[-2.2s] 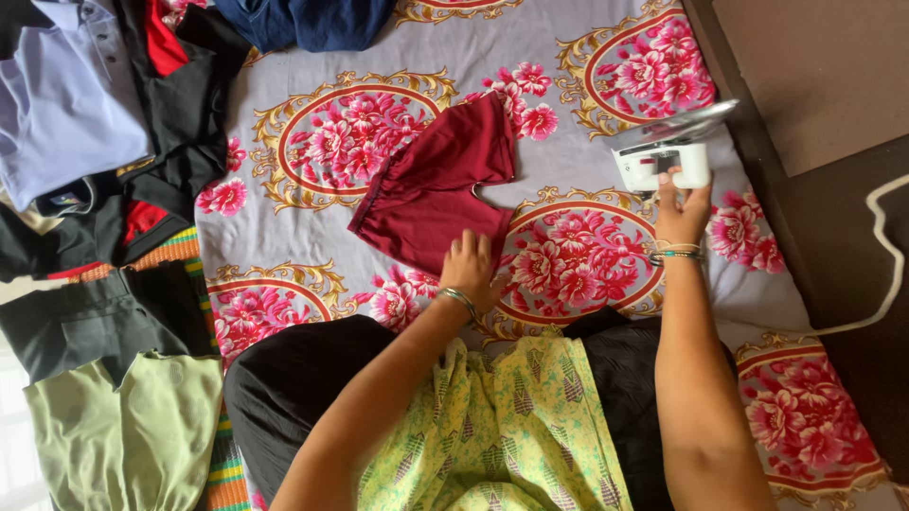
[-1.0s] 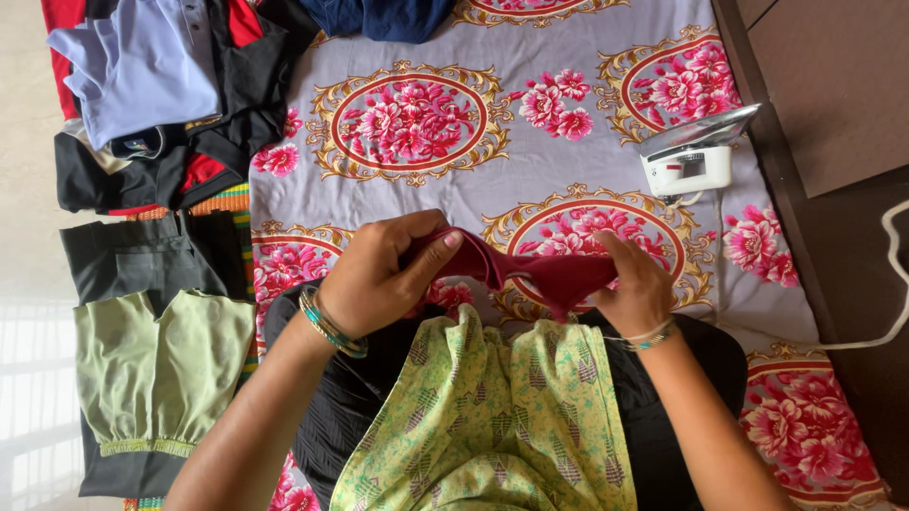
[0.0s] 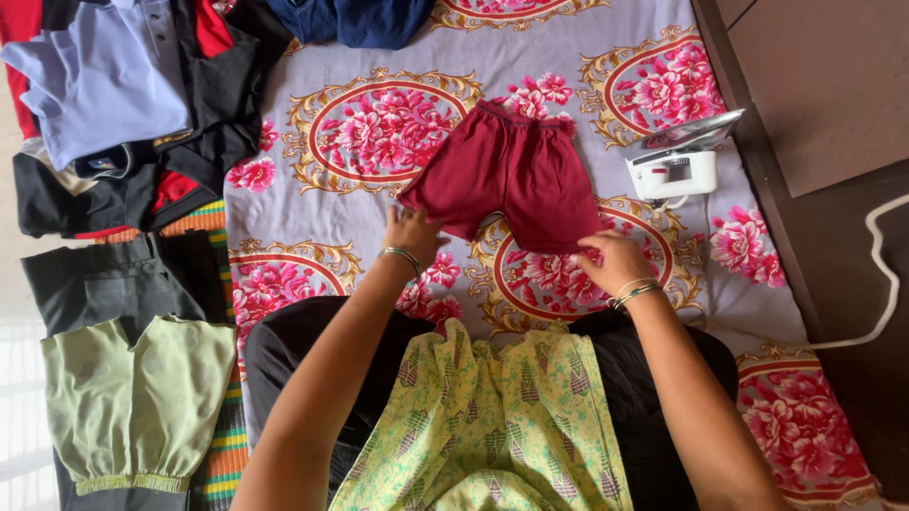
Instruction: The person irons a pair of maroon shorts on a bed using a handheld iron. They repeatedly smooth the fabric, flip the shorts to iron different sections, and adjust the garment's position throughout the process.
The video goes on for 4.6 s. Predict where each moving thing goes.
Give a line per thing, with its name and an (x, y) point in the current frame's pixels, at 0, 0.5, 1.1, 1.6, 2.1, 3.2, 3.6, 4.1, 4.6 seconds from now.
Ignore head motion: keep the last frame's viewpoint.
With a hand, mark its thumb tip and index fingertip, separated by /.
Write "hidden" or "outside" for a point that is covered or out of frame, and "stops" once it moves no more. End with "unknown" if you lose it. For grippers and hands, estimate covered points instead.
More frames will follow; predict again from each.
white electric iron: (679, 159) (679, 159) (688, 134) (588, 161) (568, 187) (587, 158) (570, 173) (589, 173) (610, 142)
left hand: (447, 240)/(437, 226) (530, 240)/(516, 243) (517, 252)/(505, 258) (511, 248)/(505, 252) (508, 252)/(499, 246) (488, 255)/(474, 212) (490, 248)/(477, 206) (476, 222)/(468, 197) (571, 149)/(566, 130)
right hand: (575, 261)/(583, 244) (594, 244)/(609, 248) (654, 186)/(694, 178) (592, 200)/(615, 196) (567, 208)/(593, 201) (584, 166)/(603, 179) (564, 202)/(589, 210) (569, 197)/(584, 211) (561, 192)/(577, 208)

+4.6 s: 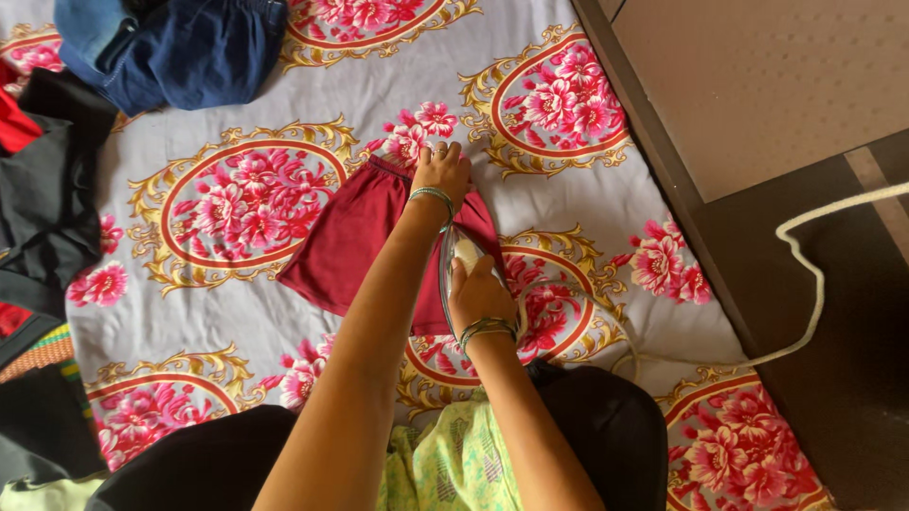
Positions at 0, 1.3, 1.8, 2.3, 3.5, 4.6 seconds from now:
white electric iron: (462, 273) (482, 255) (464, 265) (451, 270) (422, 269) (475, 275)
left hand: (471, 188)/(462, 166) (427, 293)/(429, 252) (394, 330)/(401, 294) (393, 328)/(393, 288) stops
right hand: (456, 261)/(480, 271) (482, 224)/(503, 238) (463, 233)/(487, 243) (447, 237)/(472, 248) (418, 240)/(445, 250) (477, 242)/(502, 254)

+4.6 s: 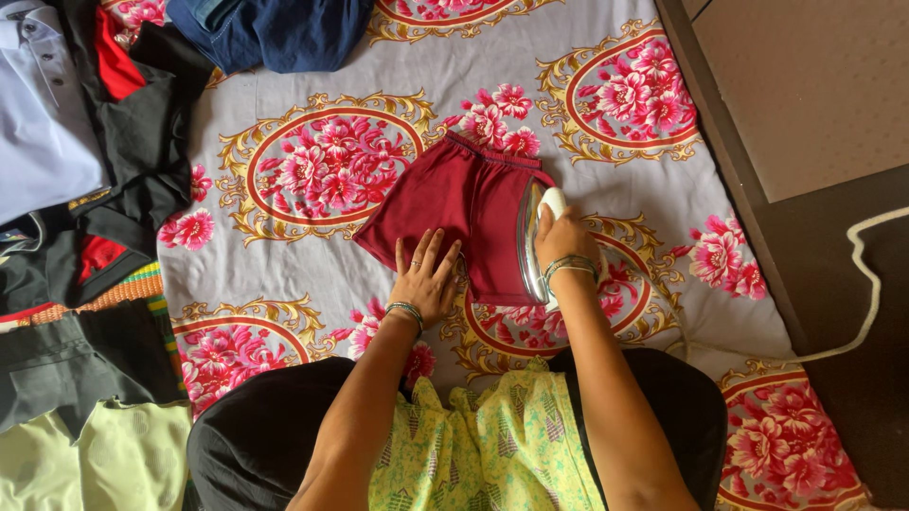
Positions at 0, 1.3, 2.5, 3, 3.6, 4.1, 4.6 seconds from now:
white electric iron: (537, 238) (539, 251) (536, 240) (544, 250) (490, 236) (561, 254) (653, 218)
left hand: (456, 281)/(456, 241) (456, 283)/(442, 233) stops
right hand: (544, 206)/(564, 221) (546, 222)/(568, 233) (544, 203)/(567, 217) (552, 220)/(577, 235) (495, 205)/(517, 219) (571, 216)/(596, 228) (674, 193)/(689, 204)

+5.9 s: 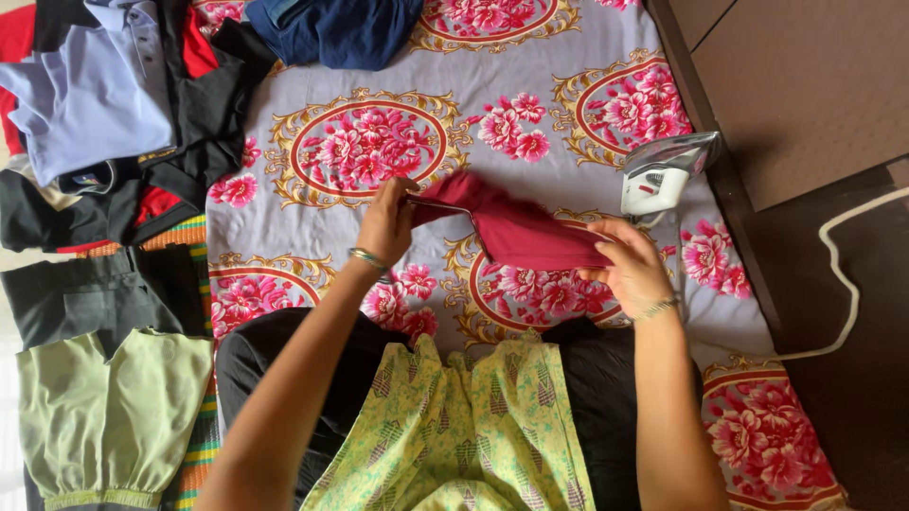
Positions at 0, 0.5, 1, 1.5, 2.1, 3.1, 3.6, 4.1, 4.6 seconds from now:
maroon shorts: (507, 227) (489, 236) (482, 228) (484, 239) (484, 239) (474, 256) (471, 250) (475, 243) (470, 254)
white electric iron: (665, 173) (665, 173) (665, 173) (665, 173) (648, 181) (512, 226) (509, 252) (519, 230) (518, 207)
left hand: (406, 203)/(412, 189) (429, 163)/(439, 145) (475, 304)/(481, 279) (471, 314)/(482, 294) (508, 340)/(528, 310) (402, 255)/(393, 254) (403, 260)/(388, 256) (449, 257)/(447, 237) (545, 306)/(543, 293)
right hand: (604, 247)/(598, 233) (580, 214)/(593, 196) (530, 293)/(519, 271) (541, 301)/(540, 285) (623, 225)/(668, 214) (521, 216)/(546, 210) (520, 264)/(537, 244) (524, 233)/(550, 219) (522, 212)/(547, 194)

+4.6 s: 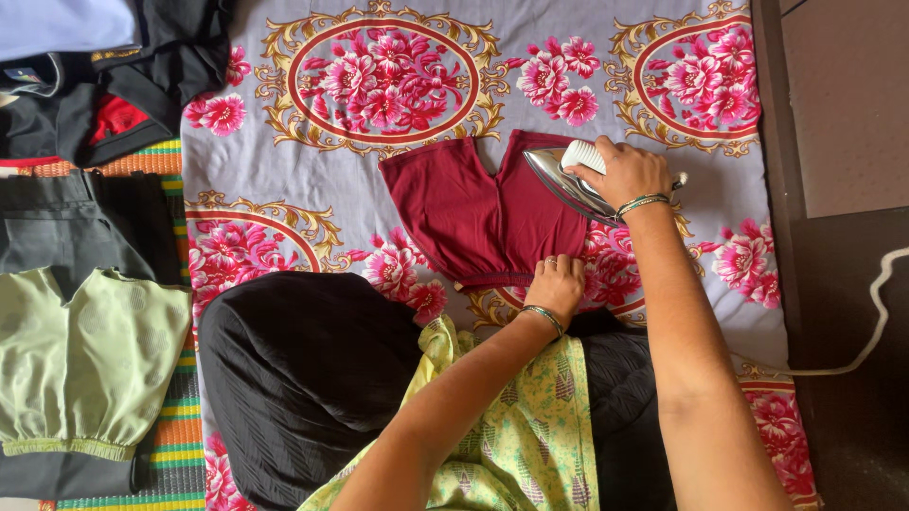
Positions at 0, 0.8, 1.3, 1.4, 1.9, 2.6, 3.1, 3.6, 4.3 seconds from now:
maroon shorts: (497, 213) (497, 214) (502, 212) (496, 210) (481, 221) (444, 240) (340, 295) stops
white electric iron: (579, 177) (574, 219) (579, 234) (573, 219) (570, 190) (510, 242) (466, 173) (476, 233) (453, 203)
left hand: (573, 280)/(573, 265) (497, 292)/(498, 270) (413, 195)/(391, 182) (411, 194)/(385, 190) (421, 209)/(395, 199) (433, 238)/(396, 200) (388, 207)/(352, 191) (386, 198)/(355, 186) (377, 194)/(349, 185)
right hand: (568, 169)/(602, 149) (560, 223)/(587, 202) (567, 243)/(593, 217) (563, 224)/(600, 202) (553, 184)/(594, 172) (499, 250)/(527, 220) (449, 172)/(488, 156) (470, 249)/(486, 215) (438, 217)/(470, 189)

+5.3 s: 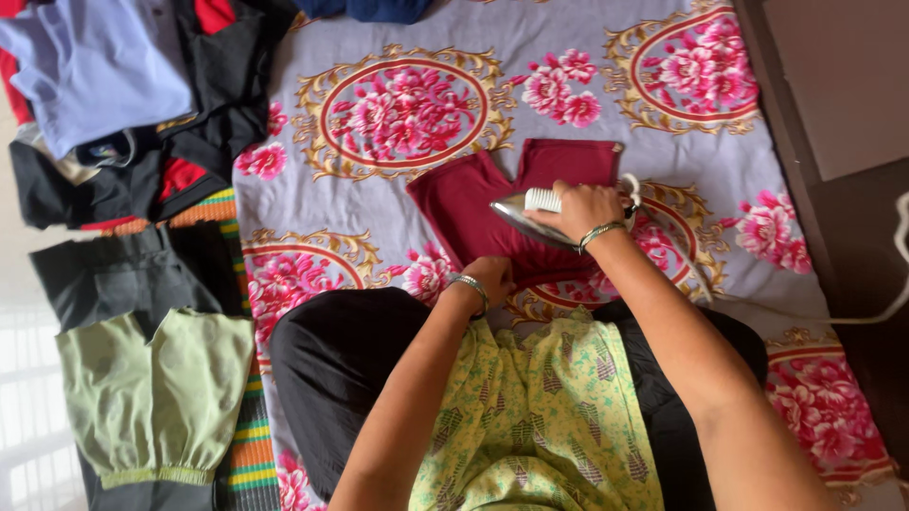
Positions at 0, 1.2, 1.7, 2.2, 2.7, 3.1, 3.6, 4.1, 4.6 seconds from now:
maroon shorts: (497, 220) (550, 242) (552, 253) (560, 359) outside outside outside outside outside
white electric iron: (544, 214) (747, 157) stops
left hand: (512, 286)/(505, 277) (537, 278)/(542, 257) (530, 284)/(541, 265) (480, 232)/(482, 217) (480, 263)/(483, 255) (453, 322)/(469, 315) (507, 356)/(507, 322) (506, 265)/(497, 246) (471, 238)/(479, 222)
right hand: (530, 212)/(567, 200) (701, 194)/(735, 191) (566, 287)/(570, 251) (583, 277)/(570, 248) (612, 268)/(605, 261) (588, 408)/(578, 366) (588, 370)/(587, 350) (565, 252)/(556, 238) (538, 272)/(532, 255)

